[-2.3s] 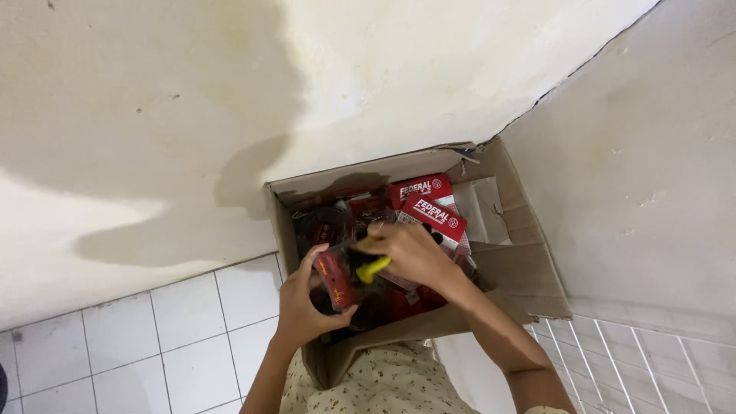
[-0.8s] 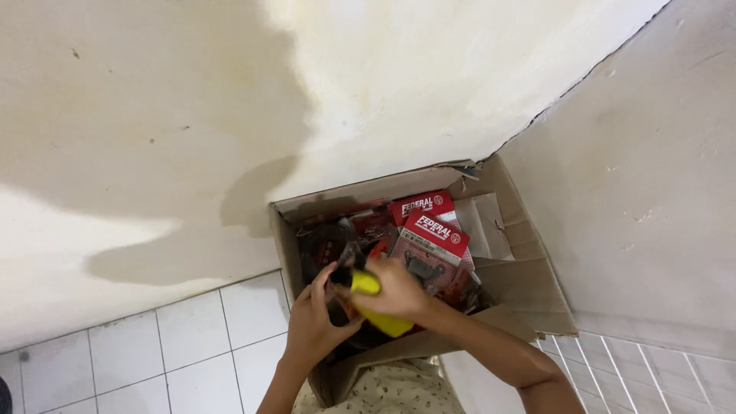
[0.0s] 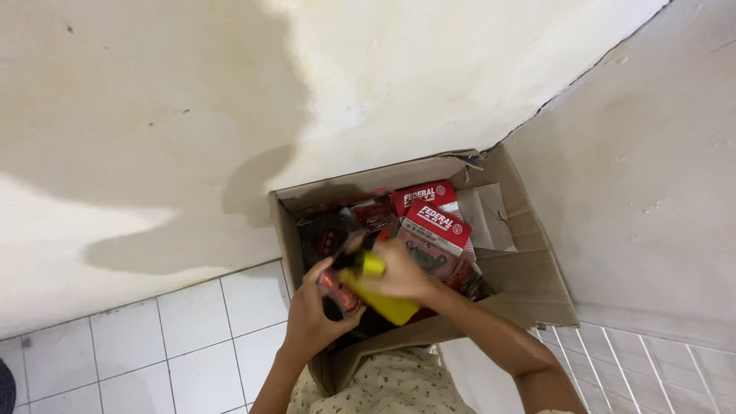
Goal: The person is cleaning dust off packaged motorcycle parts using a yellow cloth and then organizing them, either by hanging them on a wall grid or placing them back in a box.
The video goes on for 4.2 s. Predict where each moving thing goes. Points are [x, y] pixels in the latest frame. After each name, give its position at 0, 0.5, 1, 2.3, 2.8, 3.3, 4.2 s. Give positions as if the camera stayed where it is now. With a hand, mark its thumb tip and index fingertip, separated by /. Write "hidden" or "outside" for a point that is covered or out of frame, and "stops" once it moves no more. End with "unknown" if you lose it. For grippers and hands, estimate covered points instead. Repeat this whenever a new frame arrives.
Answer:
yellow cloth with black trim: [378, 290] [379, 298] [396, 269] [369, 272] [390, 289] [357, 302] [367, 280]
clear blister pack with red card: [340, 284] [338, 279] [336, 278] [337, 287] [318, 278] [334, 286] [334, 295]
left hand: [361, 315]/[330, 260] [361, 310]/[321, 261] [358, 313]/[312, 262] [349, 324]/[317, 259] [338, 320]/[291, 249] [293, 277]/[331, 232] [292, 279]/[329, 239]
right hand: [350, 294]/[346, 265] [366, 266]/[369, 244] [374, 289]/[361, 265] [371, 275]/[357, 262] [371, 291]/[360, 272] [348, 290]/[349, 268] [353, 272]/[353, 252]

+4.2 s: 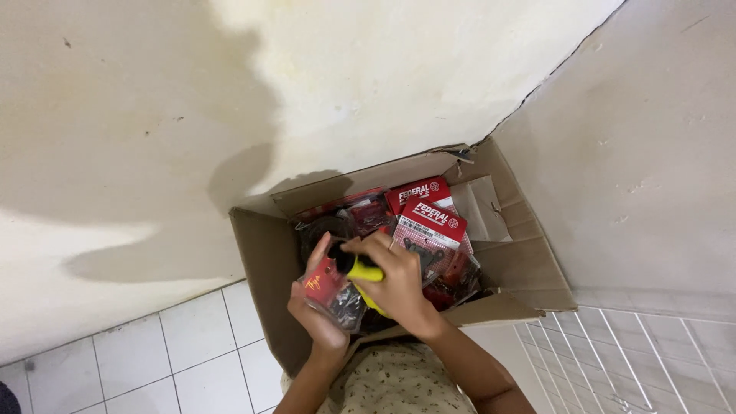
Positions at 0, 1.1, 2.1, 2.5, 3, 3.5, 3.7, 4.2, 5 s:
yellow cloth with black trim: [363, 276] [371, 279] [369, 280] [358, 299] [367, 303] [354, 324] [350, 287] [367, 316] [365, 288]
clear blister pack with red card: [332, 293] [360, 303] [339, 288] [333, 280] [326, 276] [339, 271] [347, 302] [337, 270] [330, 289]
left hand: [289, 279]/[324, 239] [331, 254]/[363, 245] [299, 274]/[339, 233] [295, 271]/[334, 231] [285, 261]/[329, 225] [303, 250]/[350, 230] [317, 252]/[364, 239] [309, 247]/[355, 235] [294, 266]/[335, 229]
right hand: [349, 269]/[347, 249] [360, 292]/[345, 287] [350, 293]/[344, 282] [357, 285]/[354, 266] [351, 309]/[350, 289] [350, 312]/[335, 306] [351, 280]/[339, 271] [366, 293]/[359, 283] [351, 289]/[341, 275]

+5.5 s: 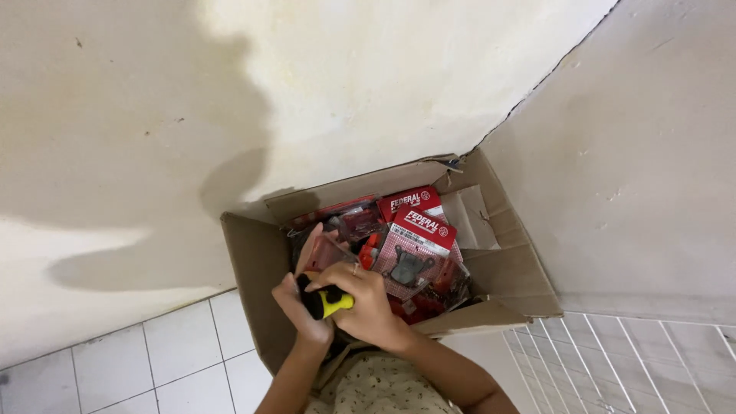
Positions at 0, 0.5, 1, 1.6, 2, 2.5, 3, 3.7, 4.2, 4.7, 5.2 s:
yellow cloth with black trim: [329, 301] [341, 272] [339, 302] [338, 281] [327, 314] [344, 304] [349, 301] [340, 321] [348, 289] [371, 304] [392, 278]
clear blister pack with red card: [329, 265] [320, 286] [323, 277] [317, 291] [322, 274] [316, 280] [306, 277] [319, 271] [320, 306] [308, 273] [344, 291]
left hand: [290, 278]/[320, 253] [270, 271]/[307, 230] [288, 260]/[332, 240] [287, 273]/[320, 243] [281, 271]/[331, 239] [279, 268]/[323, 234] [264, 263]/[310, 230] [283, 260]/[329, 234] [286, 287]/[328, 252] [245, 281]/[299, 225] [312, 271]/[346, 239]
right hand: [338, 277]/[328, 261] [343, 274]/[329, 257] [340, 286]/[334, 271] [334, 279]/[324, 261] [331, 296]/[326, 284] [344, 294]/[339, 279] [343, 305]/[332, 292] [342, 322]/[325, 312] [332, 290]/[329, 280] [346, 300]/[342, 279] [406, 250]/[406, 225]

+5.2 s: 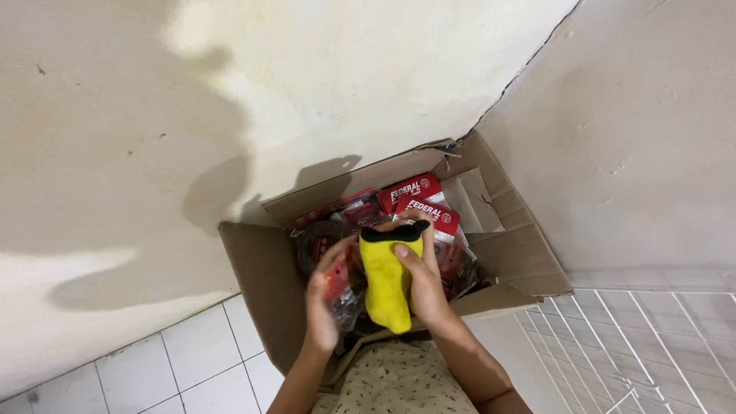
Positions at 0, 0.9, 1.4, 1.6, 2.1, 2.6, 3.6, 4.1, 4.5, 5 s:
yellow cloth with black trim: [389, 274] [366, 284] [359, 275] [359, 269] [350, 268] [351, 285] [345, 286] [346, 293] [359, 270] [372, 282]
clear blister pack with red card: [340, 290] [335, 296] [318, 278] [321, 279] [329, 296] [325, 299] [336, 302] [316, 278] [331, 286] [334, 261]
left hand: [307, 272]/[341, 238] [360, 281]/[361, 253] [342, 267]/[329, 234] [334, 267]/[322, 234] [291, 274]/[331, 240] [298, 279]/[321, 246] [309, 274]/[339, 245] [281, 265]/[324, 240] [284, 262]/[336, 235] [291, 257]/[298, 232]
right hand: [401, 244]/[399, 219] [384, 284]/[375, 277] [392, 271]/[372, 222] [356, 290]/[366, 233] [335, 287]/[338, 258] [342, 299]/[346, 267] [338, 295]/[346, 264] [339, 294]/[346, 262] [346, 290]/[355, 253] [352, 291]/[358, 259]

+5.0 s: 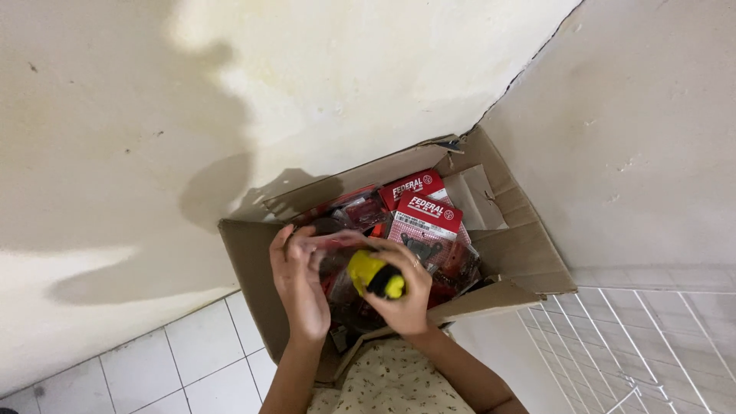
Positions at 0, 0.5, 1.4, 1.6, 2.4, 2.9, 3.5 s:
yellow cloth with black trim: [375, 276] [343, 338] [350, 284] [348, 306] [335, 263] [407, 248] [375, 261]
clear blister pack with red card: [337, 255] [305, 275] [334, 283] [326, 276] [342, 302] [349, 284] [356, 282]
left hand: [294, 251]/[300, 225] [251, 288]/[283, 219] [313, 252]/[344, 224] [303, 257]/[336, 220] [301, 279]/[346, 259] [310, 267]/[350, 226] [338, 298]/[338, 233]
right hand: [355, 286]/[361, 253] [337, 354]/[341, 319] [350, 286]/[347, 261] [339, 306]/[341, 284] [327, 287]/[330, 255] [395, 247]/[400, 219] [364, 265]/[364, 245]

